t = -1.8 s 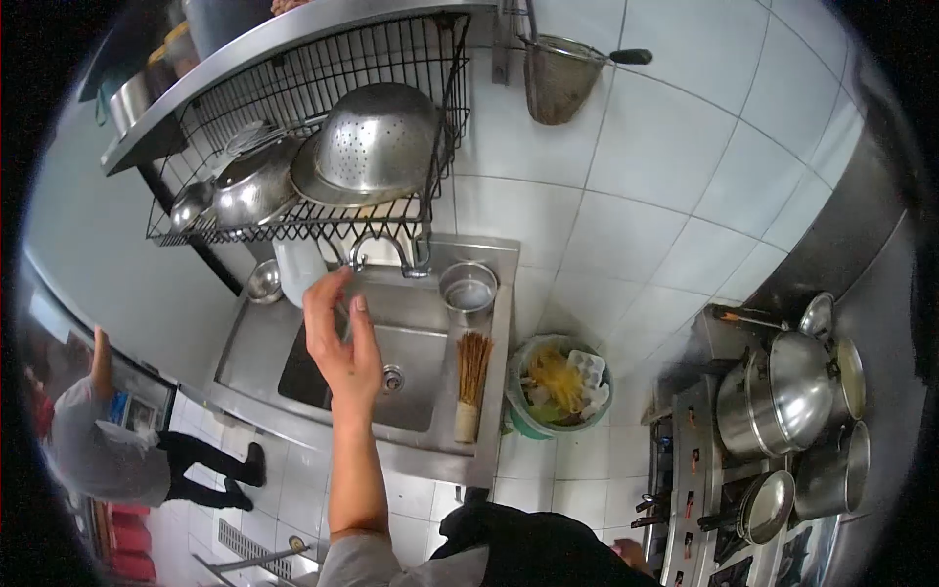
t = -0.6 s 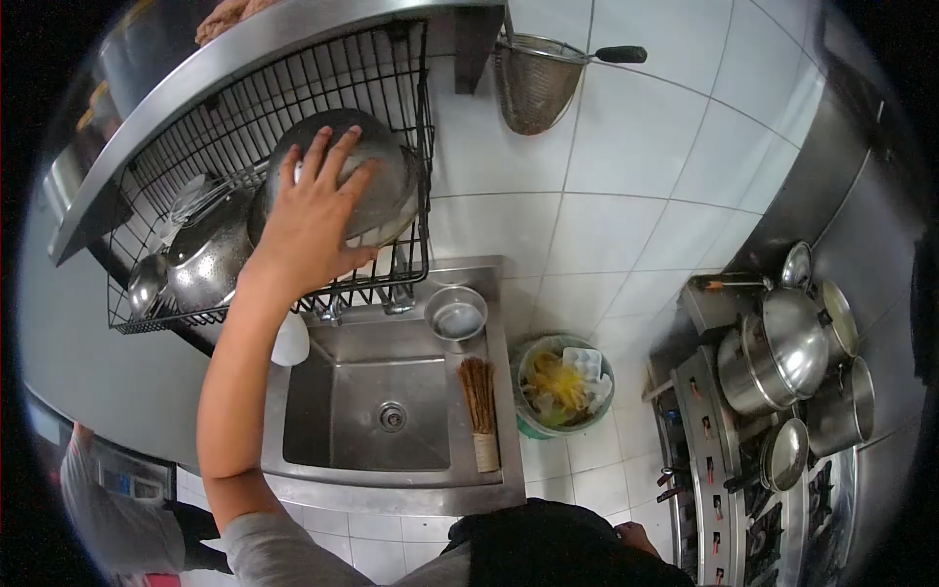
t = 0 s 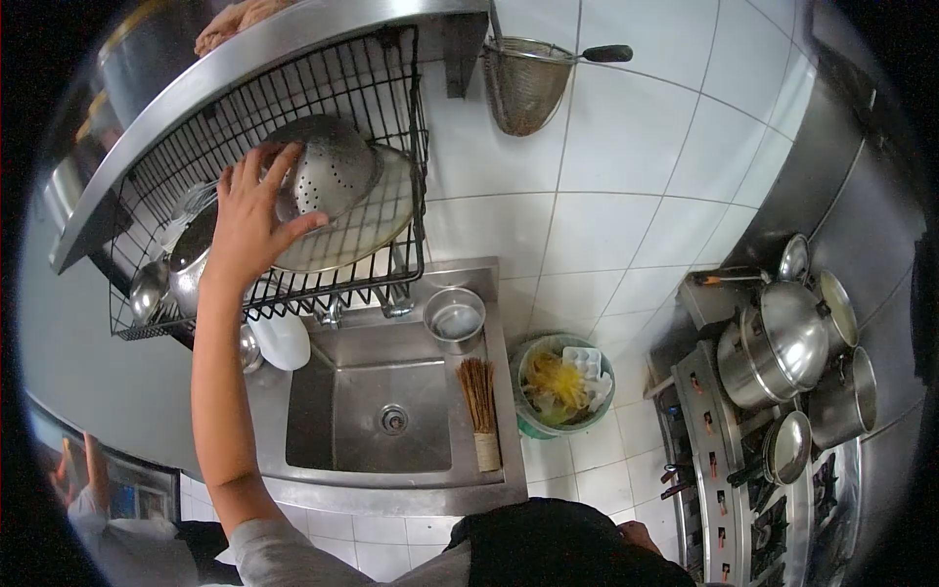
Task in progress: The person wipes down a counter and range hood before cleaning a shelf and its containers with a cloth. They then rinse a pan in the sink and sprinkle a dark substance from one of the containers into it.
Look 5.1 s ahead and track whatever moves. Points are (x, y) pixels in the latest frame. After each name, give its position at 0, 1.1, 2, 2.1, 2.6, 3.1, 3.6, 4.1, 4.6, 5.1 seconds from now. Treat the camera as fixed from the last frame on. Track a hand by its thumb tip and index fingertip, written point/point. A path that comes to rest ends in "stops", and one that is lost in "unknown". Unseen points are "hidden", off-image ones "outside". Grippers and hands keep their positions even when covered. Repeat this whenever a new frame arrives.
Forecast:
steel frying pan with black handle: (789, 446) (789, 446) (789, 446) (789, 446) (789, 446) (791, 452) (743, 434) (449, 437) (405, 466) (349, 455)
perforated steel colander: (312, 170) (327, 224) stops
left hand: (311, 213)/(287, 144) (482, 538)/(465, 525) (616, 538)/(612, 520) (607, 534)/(606, 518) (725, 485)/(716, 496) (770, 493)/(762, 495) (698, 539)/(690, 538) (500, 561)/(498, 580) (462, 562)/(461, 565) (411, 553)/(406, 561)
right hand: (613, 532)/(613, 530) (632, 475)/(628, 478) (643, 555)/(641, 550) (640, 557)/(638, 551) outside outside (673, 585)/(672, 585) (637, 504)/(634, 501) (471, 318)/(461, 296) (411, 328)/(408, 299)

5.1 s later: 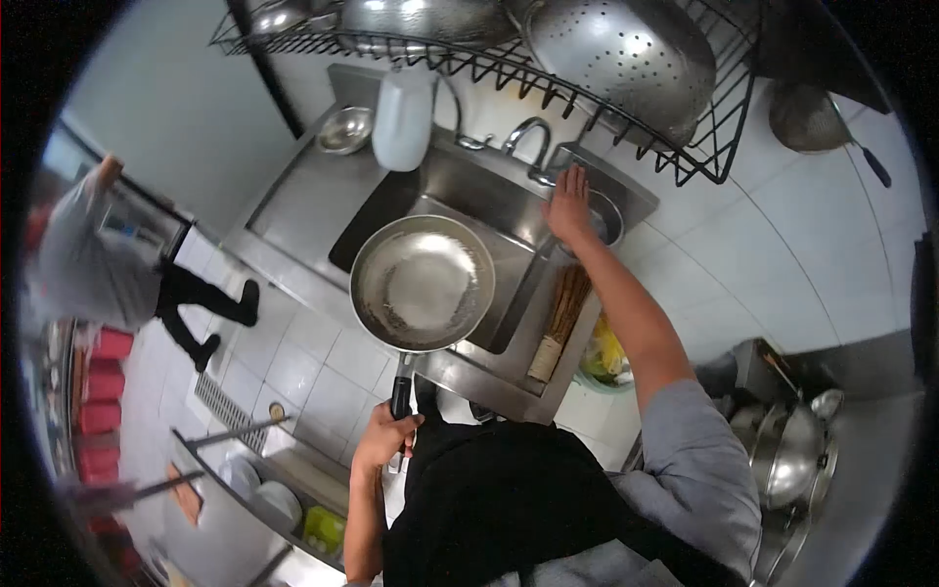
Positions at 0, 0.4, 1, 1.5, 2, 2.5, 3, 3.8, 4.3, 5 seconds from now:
steel frying pan with black handle: (423, 283) (440, 243) (464, 239) (427, 213) (456, 248) stops
left hand: (422, 421)/(410, 427) (399, 356)/(385, 364) (396, 320)/(387, 325) (374, 300)/(369, 302) (393, 336)/(379, 339) stops
right hand: (548, 201)/(565, 174) (548, 241)/(552, 233) (503, 384)/(505, 375) (502, 384)/(506, 372) (506, 388)/(510, 379) stops

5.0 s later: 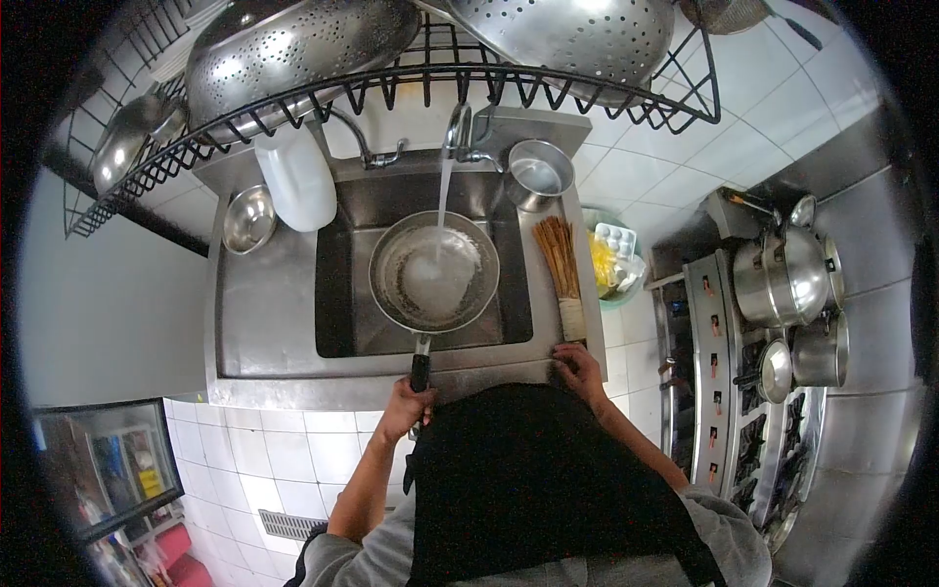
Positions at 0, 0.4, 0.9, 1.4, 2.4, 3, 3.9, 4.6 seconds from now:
steel frying pan with black handle: (433, 273) (426, 273) (419, 271) (422, 271) (418, 268) (438, 270) (710, 368) (740, 416)
left hand: (436, 391)/(429, 398) (433, 389)/(427, 397) (432, 389)/(427, 396) (433, 390)/(428, 395) (433, 386)/(428, 386) (431, 403)/(423, 413) (634, 422)/(631, 412) (680, 449)/(677, 441)
right hand: (558, 364)/(559, 355) (559, 364)/(558, 355) (558, 363)/(557, 356) (547, 294)/(542, 278) (498, 168)/(498, 169) (510, 156)/(505, 151) (560, 493)/(559, 496) (714, 509)/(712, 504)

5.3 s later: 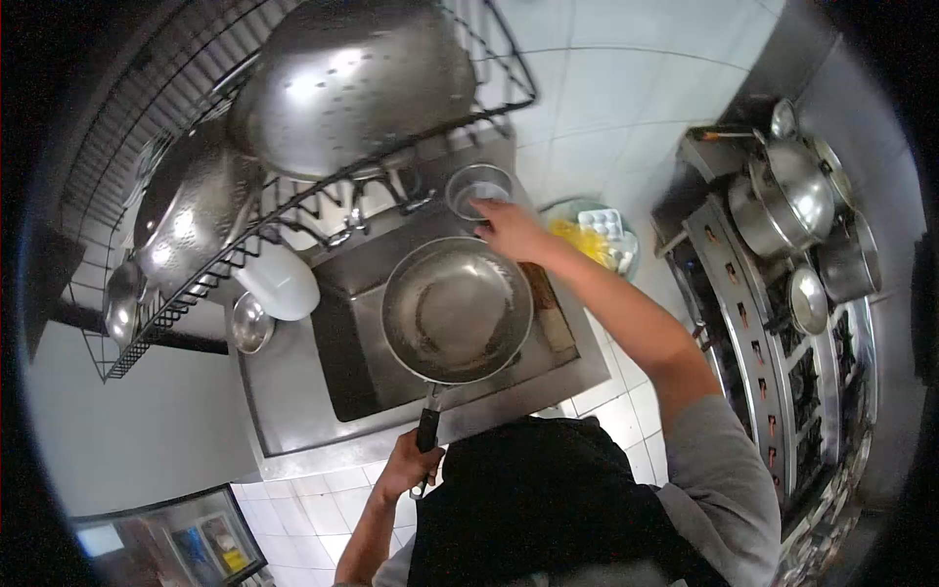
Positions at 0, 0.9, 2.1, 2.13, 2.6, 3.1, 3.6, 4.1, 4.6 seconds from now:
steel frying pan with black handle: (456, 311) (397, 316) (754, 361) (764, 365) (816, 392) (816, 396) (814, 401) (817, 392) (817, 392)
left hand: (443, 449)/(436, 452) (407, 446)/(400, 449) (662, 414)/(654, 406) (676, 413)/(669, 407) (772, 404)/(773, 401) (794, 398)/(791, 397) (796, 400)/(787, 399) (755, 411)/(745, 407) (731, 403)/(722, 399)
right hand: (478, 228)/(473, 204) (440, 221)/(439, 219) (645, 520)/(642, 524) (647, 522)/(642, 525) (649, 524)/(644, 524) (636, 515)/(629, 513) (650, 512)/(638, 510) unknown

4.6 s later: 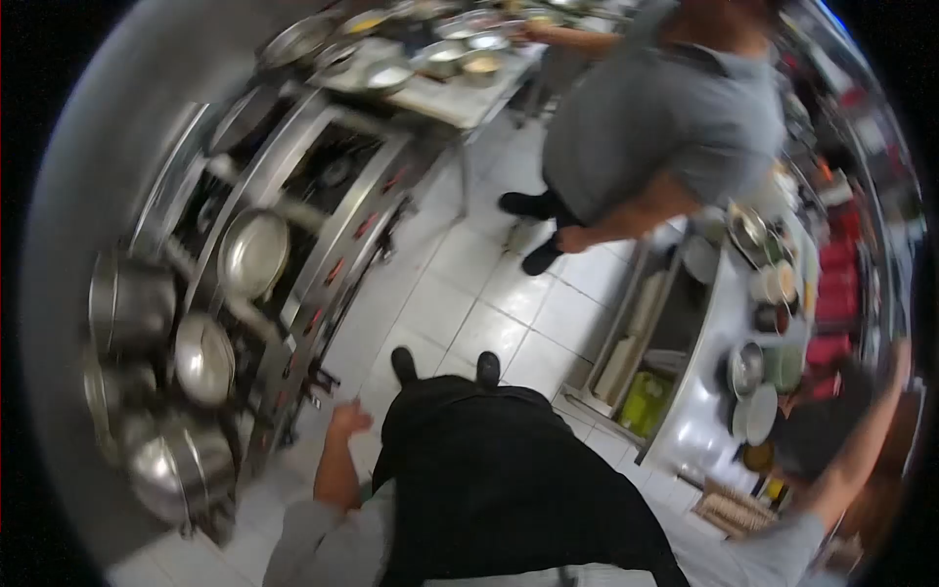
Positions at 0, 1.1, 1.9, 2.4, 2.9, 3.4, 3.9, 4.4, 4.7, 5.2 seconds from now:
green utility lighter: hidden (330, 280) (351, 310) (812, 433) hidden hidden hidden hidden hidden hidden
steel mixing bowl: (745, 367) (745, 367) (745, 367) (745, 367) (745, 367) (746, 369) (726, 364) (407, 363) (234, 282) (341, 386)
left hand: (357, 398)/(362, 406) (314, 320)/(319, 314) (350, 407)/(349, 414) (403, 368)/(398, 372) (478, 388)/(477, 387) (416, 393)/(414, 393) (481, 394)/(479, 396) (380, 375)/(382, 369) (225, 305)/(223, 306) (200, 251)/(195, 243)
right hand: (889, 331)/(890, 325) (319, 286)/(330, 281) (346, 322)/(355, 301) (800, 458)/(822, 451) (895, 338)/(892, 336) (744, 374)/(727, 384) (720, 388)/(725, 392) (449, 375)/(459, 359) (378, 384)/(387, 361) (482, 473)/(497, 470)

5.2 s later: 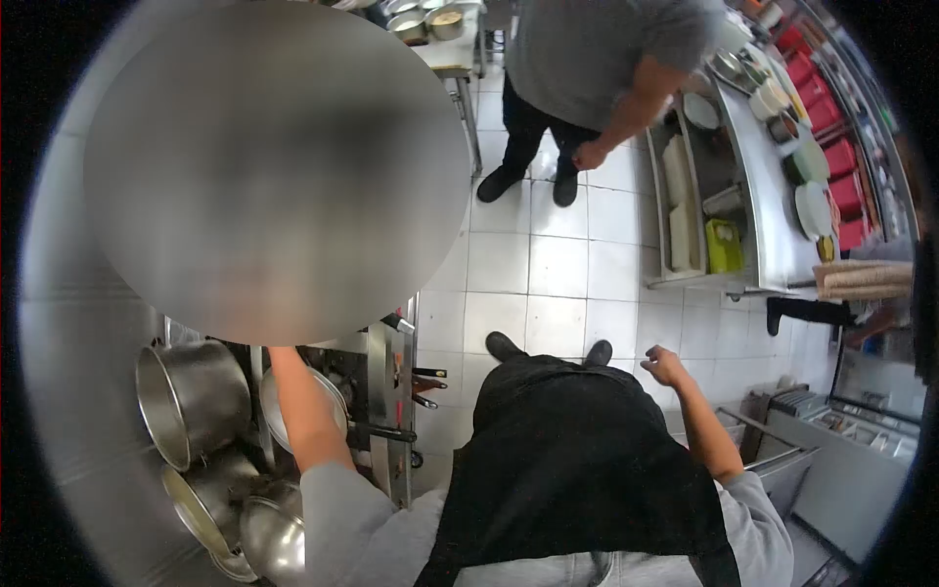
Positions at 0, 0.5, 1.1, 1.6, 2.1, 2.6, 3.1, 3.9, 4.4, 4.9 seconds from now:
steel mixing bowl: (506, 318) (692, 343) (757, 515) (785, 514) (785, 514) hidden hidden hidden hidden hidden
clear squeeze bottle with white cap: (737, 41) (737, 41) (737, 41) (737, 41) (737, 41) (742, 36) (740, 42) (708, 195) (344, 344) (293, 342)
left hand: (256, 289)/(246, 284) (642, 316)/(634, 321) (624, 342)/(616, 328) (701, 299)/(688, 294) (737, 119)/(727, 120) (754, 48)/(741, 21) (751, 52)/(744, 30) (743, 209)/(726, 158) (357, 316)/(315, 312) (315, 335)/(294, 327)
right hand: (641, 364)/(650, 355) (692, 351)/(685, 334) (739, 514)/(737, 507) (768, 499)/(768, 493) (766, 284)/(770, 274) (761, 223)/(773, 216) (763, 223)/(773, 216) (759, 224)/(768, 218) (741, 263)/(748, 253) (667, 329)/(668, 328)

